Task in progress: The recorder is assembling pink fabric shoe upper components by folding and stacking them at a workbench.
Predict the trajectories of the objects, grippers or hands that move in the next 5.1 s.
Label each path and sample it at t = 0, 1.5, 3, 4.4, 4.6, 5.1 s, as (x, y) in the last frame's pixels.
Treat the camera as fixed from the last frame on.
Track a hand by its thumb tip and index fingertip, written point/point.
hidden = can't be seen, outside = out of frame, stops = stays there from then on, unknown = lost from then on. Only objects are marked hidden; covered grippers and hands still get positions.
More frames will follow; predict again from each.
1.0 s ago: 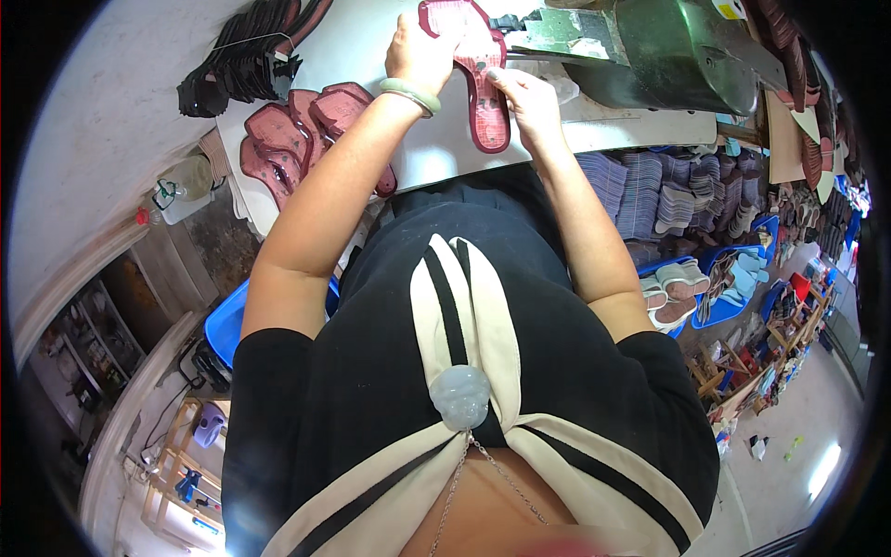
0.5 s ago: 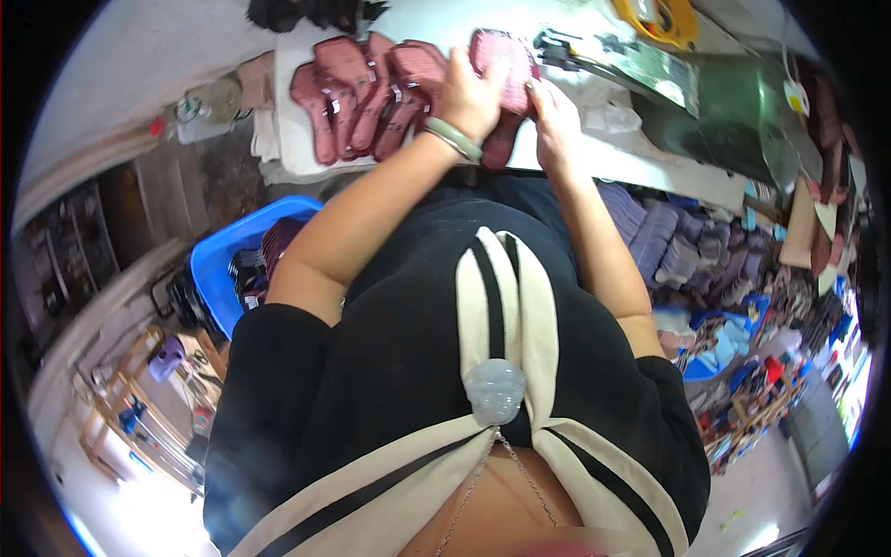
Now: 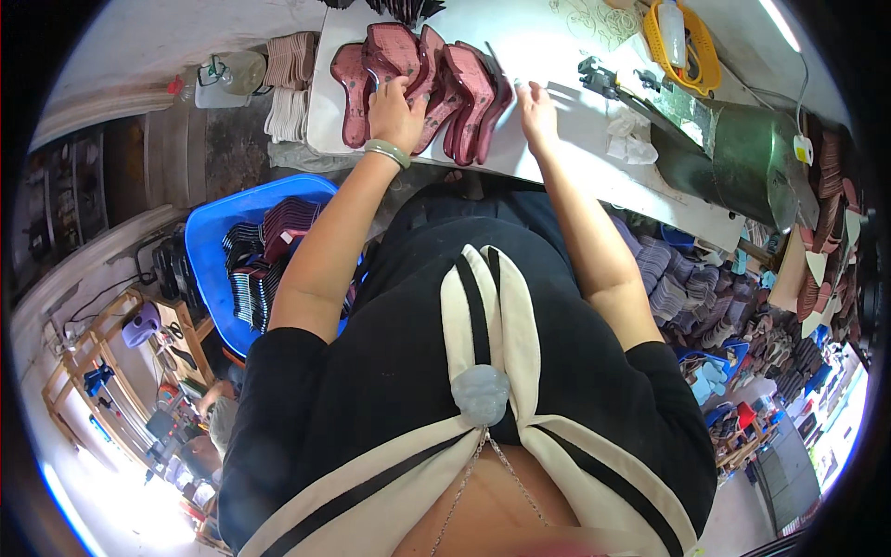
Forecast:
pink shoe piece with dark red trim: (493, 106) (505, 92) (518, 107) (508, 115) (509, 109) (555, 127)
stack of pink shoe pieces: (404, 84) (371, 102) (478, 101) (475, 113) stops
left hand: (419, 98)/(401, 81) (480, 100)/(469, 89) (485, 112)/(473, 93) (495, 121)/(445, 83) (496, 121)/(444, 81) (496, 128)/(443, 83)
right hand: (503, 89)/(522, 86) (471, 124)/(506, 92) (501, 121)/(524, 90) (511, 132)/(522, 107) (507, 118)/(520, 99) (555, 124)/(562, 131)

